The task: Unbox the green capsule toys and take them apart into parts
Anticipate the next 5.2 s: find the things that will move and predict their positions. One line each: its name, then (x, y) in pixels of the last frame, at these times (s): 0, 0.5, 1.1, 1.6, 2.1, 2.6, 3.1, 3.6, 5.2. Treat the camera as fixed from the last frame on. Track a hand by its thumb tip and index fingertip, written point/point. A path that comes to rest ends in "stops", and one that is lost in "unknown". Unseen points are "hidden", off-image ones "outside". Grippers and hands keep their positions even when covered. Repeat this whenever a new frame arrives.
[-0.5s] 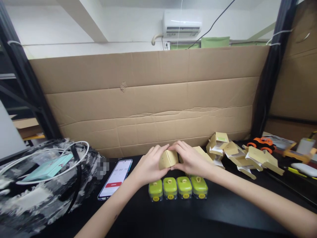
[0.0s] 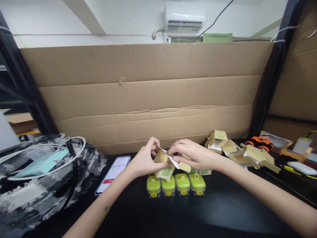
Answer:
small tan cardboard box: (164, 165) (170, 150) (160, 136) (162, 133) (174, 143) (189, 142) (240, 145) hidden hidden
small tan cardboard box: (191, 165) (191, 165) (191, 165) (191, 165) (191, 165) (191, 165) (191, 165) (188, 162) (168, 159)
green capsule toy: hidden hidden (169, 159) (165, 167) stops
left hand: (167, 163)/(159, 149) (176, 139)/(174, 144) (160, 128)/(160, 130) (161, 128)/(160, 130) (174, 136)/(178, 140) (174, 132)/(167, 129) (179, 140)/(179, 137) (184, 154)/(183, 143) (174, 147)/(171, 151)
right hand: (174, 159)/(173, 158) (177, 137)/(166, 148) (169, 169)/(164, 152) (174, 151)/(173, 146) (184, 149)/(179, 147) (200, 144)/(192, 144) (224, 145)/(228, 132) (193, 169)/(189, 156) (176, 145)/(168, 152)

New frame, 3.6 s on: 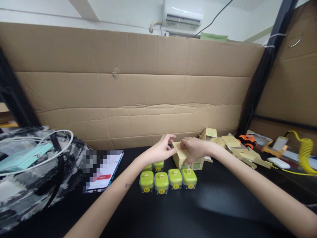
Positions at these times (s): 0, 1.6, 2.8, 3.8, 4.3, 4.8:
small tan cardboard box: (182, 157) (164, 153) (161, 129) (163, 136) (226, 127) (223, 133)
left hand: (178, 150)/(177, 139) (169, 142)/(166, 147) (160, 126)/(166, 127) (165, 128)/(163, 127) (167, 123)/(167, 125) (166, 130)/(166, 127)
right hand: (186, 165)/(183, 152) (171, 140)/(163, 148) (172, 150)/(170, 137) (176, 145)/(163, 142) (232, 130)/(230, 133) (216, 149)/(207, 143)

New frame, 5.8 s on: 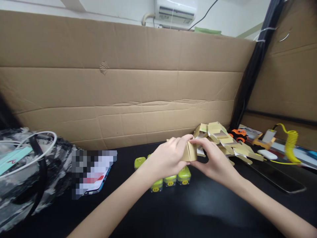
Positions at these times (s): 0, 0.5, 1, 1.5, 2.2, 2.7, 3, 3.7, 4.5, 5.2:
small tan cardboard box: (189, 151) (182, 159) (190, 179) (183, 168) (149, 130) (168, 138) (172, 138) (175, 155) (220, 136) hidden
small tan cardboard box: (172, 146) (172, 146) (172, 146) (172, 146) (172, 146) (172, 146) (172, 146) (172, 146) (172, 146) (162, 136)
left hand: (188, 161)/(194, 139) (185, 166)/(179, 146) (195, 160)/(194, 171) (187, 146)/(192, 157) (150, 114)/(161, 120) (172, 134)/(162, 135) (173, 130)/(168, 135) (178, 136)/(161, 127) (158, 118)/(155, 113) (166, 144)/(163, 127)
right hand: (190, 158)/(192, 143) (195, 163)/(190, 150) (197, 158)/(182, 178) (199, 150)/(188, 149) (177, 163)/(174, 155) (183, 155)/(171, 149) (185, 152)/(177, 150) (185, 160)/(174, 156) (217, 145)/(213, 137) (165, 145)/(164, 131)

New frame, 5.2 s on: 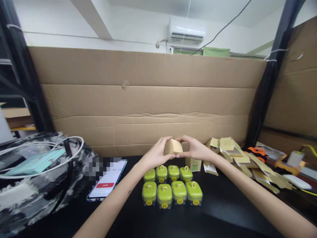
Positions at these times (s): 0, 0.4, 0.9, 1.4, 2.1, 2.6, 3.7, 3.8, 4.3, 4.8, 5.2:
small tan cardboard box: (173, 147) (162, 148) (157, 154) (154, 145) (173, 143) (197, 157) (252, 154) stops
small tan cardboard box: (194, 163) (194, 163) (194, 163) (194, 163) (194, 163) (194, 163) (194, 163) (194, 163) (188, 157) (164, 143) (165, 156)
green capsule toy: hidden hidden hidden (171, 148) (198, 172) stops
left hand: (176, 156)/(173, 138) (165, 152)/(161, 140) (162, 140)/(158, 146) (154, 134)/(158, 145) (172, 134)/(173, 139) (194, 149)/(188, 153) (172, 130)/(170, 128) (172, 132)/(171, 129) (179, 153)/(178, 142) (170, 152)/(168, 133) (167, 154)/(161, 141)
right hand: (176, 156)/(175, 143) (167, 141)/(169, 140) (161, 144)/(158, 147) (167, 140)/(163, 147) (201, 175)/(197, 156) (213, 174)/(208, 172) (279, 169)/(261, 154) (268, 162)/(252, 147) (191, 160)/(182, 148) (173, 143)/(177, 135) (173, 152)/(168, 147)

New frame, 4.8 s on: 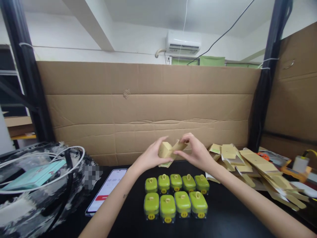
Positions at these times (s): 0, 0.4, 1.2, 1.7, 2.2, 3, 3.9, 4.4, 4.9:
small tan cardboard box: (167, 153) (167, 166) (164, 154) (173, 155) (203, 173) (248, 145) (245, 151) stops
green capsule toy: hidden hidden (194, 168) (209, 194) (210, 199) (210, 199) (210, 199) (210, 199) (210, 195)
left hand: (172, 160)/(169, 141) (169, 163)/(162, 149) (164, 140)/(169, 154) (174, 146)/(174, 150) (203, 163)/(199, 166) unknown
right hand: (175, 152)/(179, 143) (175, 161)/(170, 156) (195, 163)/(188, 161) (212, 206)/(206, 185) (223, 195)/(213, 190) (265, 150)/(255, 149) outside (154, 220)/(143, 213) (203, 212)/(193, 169)

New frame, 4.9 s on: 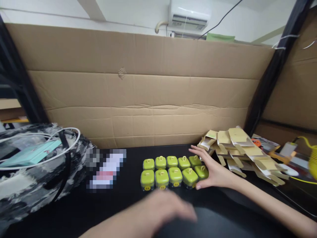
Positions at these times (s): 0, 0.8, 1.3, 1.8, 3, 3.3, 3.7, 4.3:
green capsule toy: (148, 180) (148, 167) (147, 170) (165, 200) (171, 214) stops
green capsule toy: (161, 179) (159, 168) (160, 167) (160, 167) (159, 168) (160, 177) (162, 194) (177, 181)
green capsule toy: (175, 177) (171, 168) stops
green capsule toy: (190, 177) (182, 164) (182, 164) (182, 164) (182, 164) (182, 164) (182, 164) hidden
green capsule toy: (149, 165) (149, 157) stops
green capsule toy: (160, 163) (159, 156) stops
green capsule toy: (172, 162) (170, 155) stops
green capsule toy: (184, 163) (180, 154) stops
green capsule toy: (202, 173) (190, 161) (193, 162) stops
left hand: (158, 203)/(159, 176) (160, 175)/(150, 151) (147, 177)/(141, 164) (169, 223)/(163, 192) (148, 175)/(143, 160) (153, 184)/(151, 166) (164, 208)/(160, 181) (142, 191)/(148, 176)
right hand: (194, 186)/(188, 151) (179, 172)/(177, 150) (179, 194)/(173, 189) (172, 228)/(164, 197) (163, 170)/(161, 163) (161, 171)/(161, 172) (162, 190)/(163, 191) (178, 172)/(179, 175)

